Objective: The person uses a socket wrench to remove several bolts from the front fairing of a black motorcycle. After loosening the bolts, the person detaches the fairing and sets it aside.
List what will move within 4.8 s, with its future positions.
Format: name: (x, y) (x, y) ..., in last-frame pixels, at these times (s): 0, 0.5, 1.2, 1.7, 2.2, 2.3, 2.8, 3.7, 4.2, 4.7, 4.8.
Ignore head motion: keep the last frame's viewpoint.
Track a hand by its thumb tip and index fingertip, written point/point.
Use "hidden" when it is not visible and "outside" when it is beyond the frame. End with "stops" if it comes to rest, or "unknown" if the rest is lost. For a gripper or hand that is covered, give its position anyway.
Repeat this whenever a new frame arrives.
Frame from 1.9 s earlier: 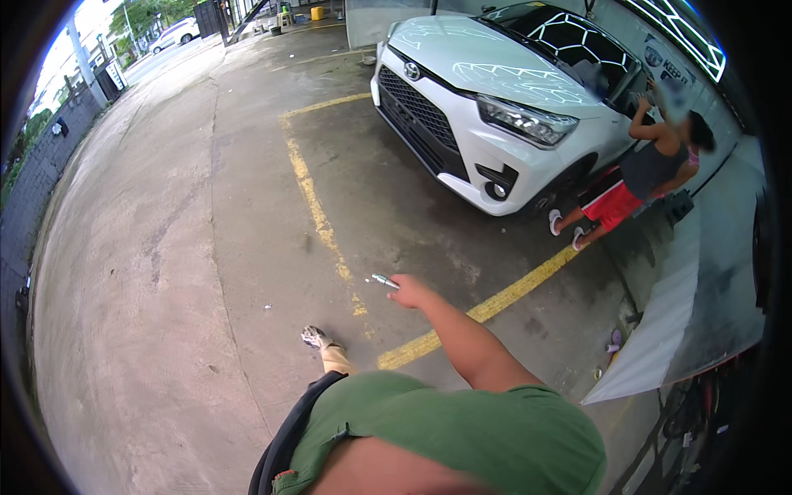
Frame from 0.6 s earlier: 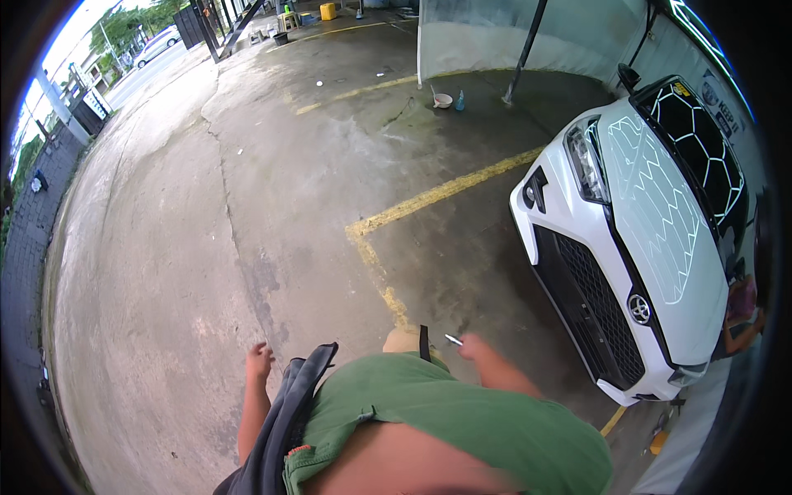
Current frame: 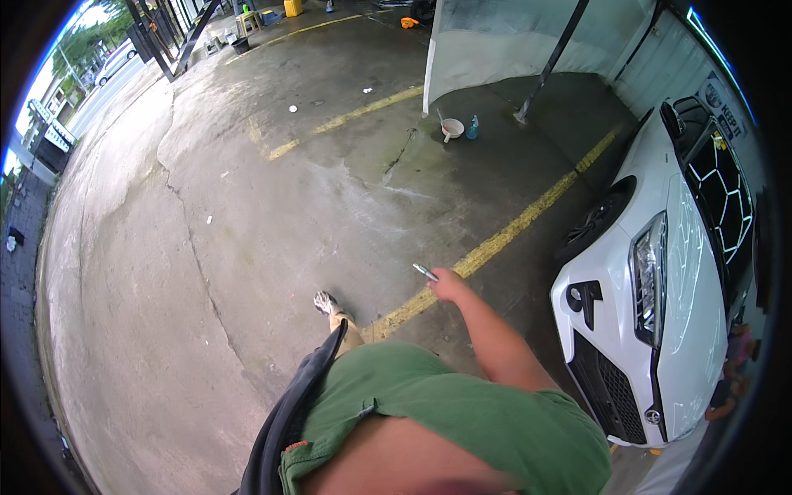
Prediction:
silver socket wrench: (427, 273) (425, 258) (387, 78) (388, 42) (388, 18) (385, 24) (390, 18) (396, 12) outside stops
left hand: (321, 378)/(316, 370) (246, 174)/(242, 162) (280, 126)/(277, 130) outside outside outside outside (352, 10)/(352, 12) (366, 2)/(366, 3) outside outside
right hand: (429, 288)/(434, 285) (421, 262)/(430, 267) (383, 81)/(389, 84) (394, 99)/(400, 104) (387, 19)/(390, 22) (386, 23)/(389, 26) (388, 45)/(390, 49) (393, 11)/(394, 13) outside stops

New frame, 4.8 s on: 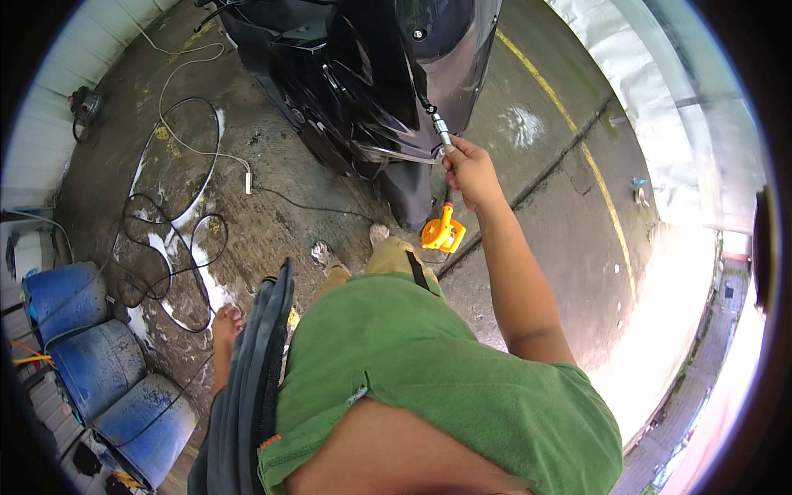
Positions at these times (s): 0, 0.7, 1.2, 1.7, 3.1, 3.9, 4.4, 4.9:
silver socket wrench: (444, 135) (440, 135) (438, 152) (427, 161) (427, 172) (439, 176) (436, 176) (429, 177)
left hand: (234, 308)/(232, 302) (263, 293)/(265, 290) (289, 212)/(293, 202) (420, 133)/(430, 159) (433, 160)/(429, 177) (440, 162)/(437, 177) (438, 163)/(438, 178) (424, 157)/(426, 166)
right hand: (447, 146)/(439, 137) (444, 148)/(441, 141) (448, 158)/(433, 155) (433, 163)/(422, 159) (430, 185)/(441, 179) (444, 190)/(449, 181) (441, 188)/(440, 183) (438, 184)/(438, 177)

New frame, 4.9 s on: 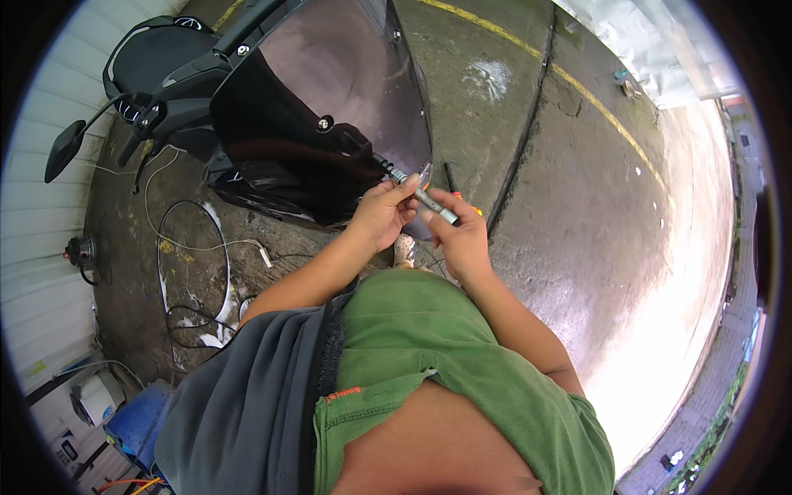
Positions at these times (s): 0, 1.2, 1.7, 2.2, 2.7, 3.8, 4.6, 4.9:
right hand: (435, 205)/(431, 196) (428, 207)/(430, 203) (439, 201)/(438, 179) (439, 203)/(435, 192) (430, 211)/(428, 201) (429, 204)/(426, 195) (436, 206)/(428, 210) (436, 211)/(426, 203)

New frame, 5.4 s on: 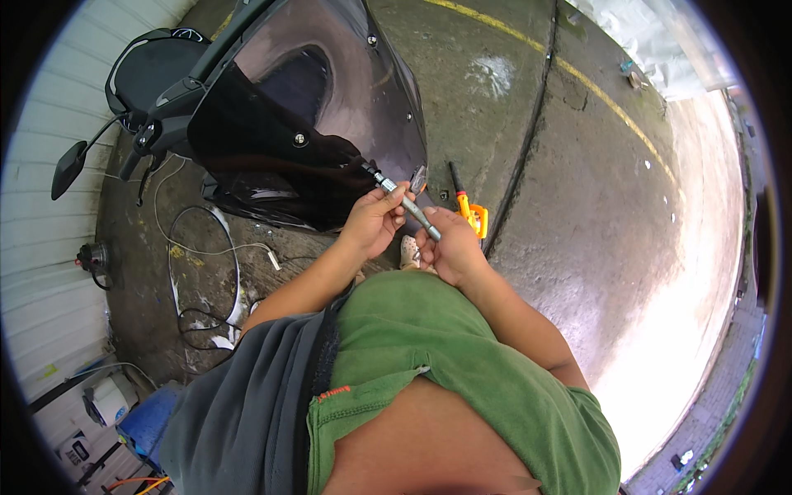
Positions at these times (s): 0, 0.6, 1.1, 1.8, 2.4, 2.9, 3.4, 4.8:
silver socket wrench: (412, 208) (410, 202) (411, 205) (404, 200) (415, 208) (442, 144) (425, 125) (438, 113)
left hand: (397, 185)/(402, 188) (393, 188)/(400, 182) (394, 184)/(398, 183) (392, 185)/(398, 182) (381, 184)/(394, 177) (376, 198)/(383, 186) (365, 193)/(367, 186) (329, 344)/(328, 344)
right hand: (426, 209)/(417, 210) (418, 210)/(416, 198) (417, 212)/(417, 199) (416, 212)/(414, 197) (430, 228)/(428, 204) (463, 158)/(453, 151) (450, 126)/(438, 127) (456, 120)/(457, 125)

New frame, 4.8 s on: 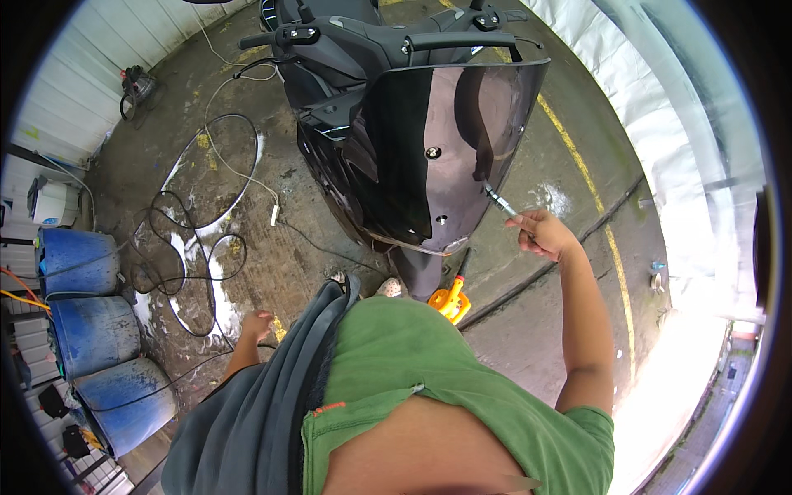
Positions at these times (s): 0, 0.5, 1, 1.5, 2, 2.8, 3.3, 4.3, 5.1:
left hand: (273, 316)/(271, 315) (262, 287)/(263, 285) (280, 271)/(283, 266) (491, 210)/(493, 227) (491, 199)/(499, 210) (496, 202)/(502, 214) (491, 202)/(496, 209) stops
right hand: (515, 222)/(512, 225) (517, 219)/(516, 222) (526, 216)/(521, 211) (516, 216)/(509, 214) (517, 226)/(507, 226) (507, 236)/(501, 225) (511, 233)/(506, 222) (519, 226)/(517, 217) (510, 231)/(512, 218)

